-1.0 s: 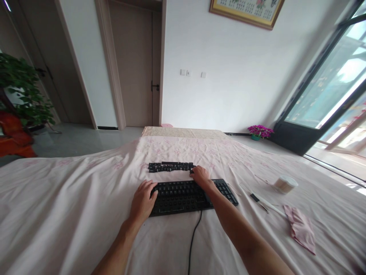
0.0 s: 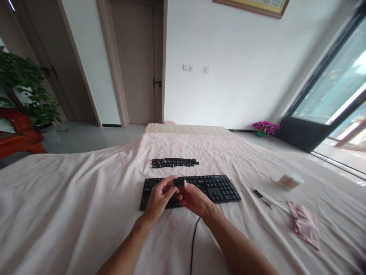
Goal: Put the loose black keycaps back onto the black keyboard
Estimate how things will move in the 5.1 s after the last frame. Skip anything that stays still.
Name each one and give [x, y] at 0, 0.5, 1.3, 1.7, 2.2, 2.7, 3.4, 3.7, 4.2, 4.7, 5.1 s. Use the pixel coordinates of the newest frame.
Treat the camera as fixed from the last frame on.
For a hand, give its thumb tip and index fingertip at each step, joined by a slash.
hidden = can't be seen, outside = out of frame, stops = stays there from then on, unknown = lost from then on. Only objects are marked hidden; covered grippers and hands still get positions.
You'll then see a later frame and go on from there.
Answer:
large black keycap: [179, 183] [180, 186] [209, 186] [206, 187] [205, 188] [205, 187] [205, 187] [204, 187] [205, 187] [205, 188] [207, 189]
left hand: [176, 187]/[176, 177] [175, 188]/[178, 181] [150, 182]/[152, 177] stops
right hand: [184, 182]/[178, 186] [184, 187]/[180, 190] [209, 188]/[205, 182] [206, 191]/[204, 188] [206, 192]/[204, 190] [206, 192]/[204, 188] [205, 191]/[203, 185] [206, 191]/[202, 186] [205, 191]/[205, 190] [211, 195]/[203, 187] [216, 193]/[206, 185]

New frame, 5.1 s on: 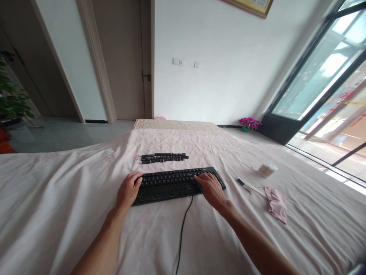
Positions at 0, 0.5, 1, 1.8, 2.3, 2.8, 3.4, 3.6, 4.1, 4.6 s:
black keyboard: [176, 185] [176, 185] [176, 185] [178, 180] stops
wide black keycap: hidden hidden [144, 162] [144, 162] [144, 162] [143, 161] [133, 173] [134, 173] [134, 177] [138, 182]
left hand: [140, 178]/[144, 174] [140, 178]/[143, 174] [141, 178]/[143, 174] [140, 174]/[142, 168] [132, 179]/[137, 172] [130, 177]/[135, 170] [130, 173]/[132, 171] [133, 174]/[133, 172] [132, 175]/[132, 174] [126, 173]/[127, 172]
right hand: [203, 183]/[194, 177] [199, 186]/[191, 180] [216, 175]/[214, 167] [214, 169]/[214, 162] [155, 164]/[152, 162] [144, 159]/[144, 161] [136, 172]/[134, 173] [138, 172]/[135, 172] [137, 177]/[134, 176] [140, 183]/[137, 181]

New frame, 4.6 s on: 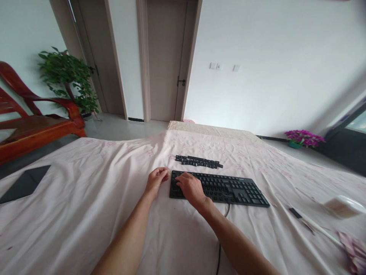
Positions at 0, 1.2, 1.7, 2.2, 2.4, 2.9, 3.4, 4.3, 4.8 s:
small black keycap: hidden hidden [183, 163] [183, 163] [183, 162] [182, 162] [183, 163] [180, 183] [181, 183]
right hand: [179, 183]/[175, 180] [179, 187]/[176, 188] [179, 188]/[176, 189] [185, 162]/[184, 163] [185, 161]/[184, 163] [184, 161]/[182, 162] [185, 161]/[183, 163] [182, 184]/[180, 182] [182, 185]/[181, 185]

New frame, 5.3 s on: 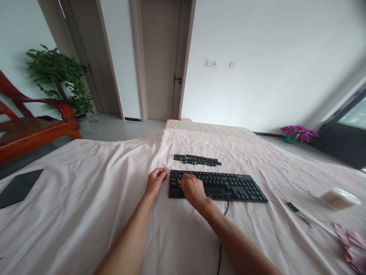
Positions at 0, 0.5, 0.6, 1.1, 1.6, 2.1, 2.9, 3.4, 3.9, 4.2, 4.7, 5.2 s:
small black keycap: hidden hidden [185, 162] [186, 161] [185, 162] [183, 171] [184, 182] [183, 182] [182, 182] [182, 182] hidden hidden
right hand: [181, 184]/[181, 189] [185, 191]/[181, 192] [184, 186]/[181, 189] [187, 161]/[186, 162] [186, 161]/[185, 162] [184, 170]/[183, 169] [186, 186]/[186, 188] [188, 190]/[184, 189] [191, 162]/[190, 164] [188, 160]/[188, 163] [186, 165]/[185, 166] [186, 166]/[184, 165]

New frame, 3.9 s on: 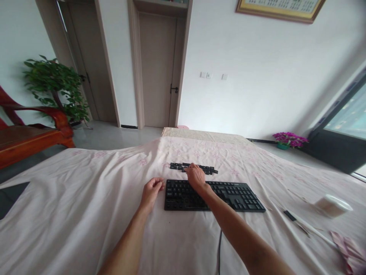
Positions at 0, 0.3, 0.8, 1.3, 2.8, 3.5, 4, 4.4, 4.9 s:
small black keycap: [185, 170] [184, 170] [182, 174] [182, 175] [184, 193] [182, 192] [182, 192] hidden hidden
small black keycap: hidden hidden hidden hidden [187, 171] [187, 171] [186, 170] [185, 169] [181, 176]
right hand: [187, 171]/[186, 173] [184, 169]/[184, 172] [182, 174]/[182, 175] [182, 175]/[180, 174] [190, 201]/[185, 200] [189, 169]/[187, 172] [188, 169]/[186, 171] [187, 169]/[185, 171] [183, 174]/[180, 174]

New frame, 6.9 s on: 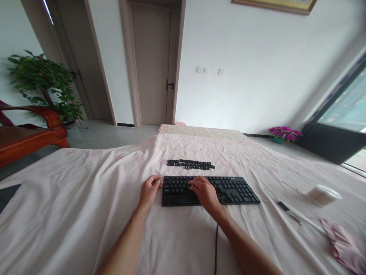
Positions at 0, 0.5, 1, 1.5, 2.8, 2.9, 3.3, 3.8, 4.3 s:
small black keycap: hidden hidden hidden [187, 168] [186, 167] [185, 167] [184, 174] [183, 174] [191, 185]
right hand: [192, 185]/[188, 184] [187, 192]/[186, 191] [187, 192]/[188, 196] [191, 197]/[186, 196] [187, 167]/[186, 168] [187, 167]/[185, 168] [185, 173]/[184, 171] [185, 172]/[184, 172] [193, 184]/[190, 183]

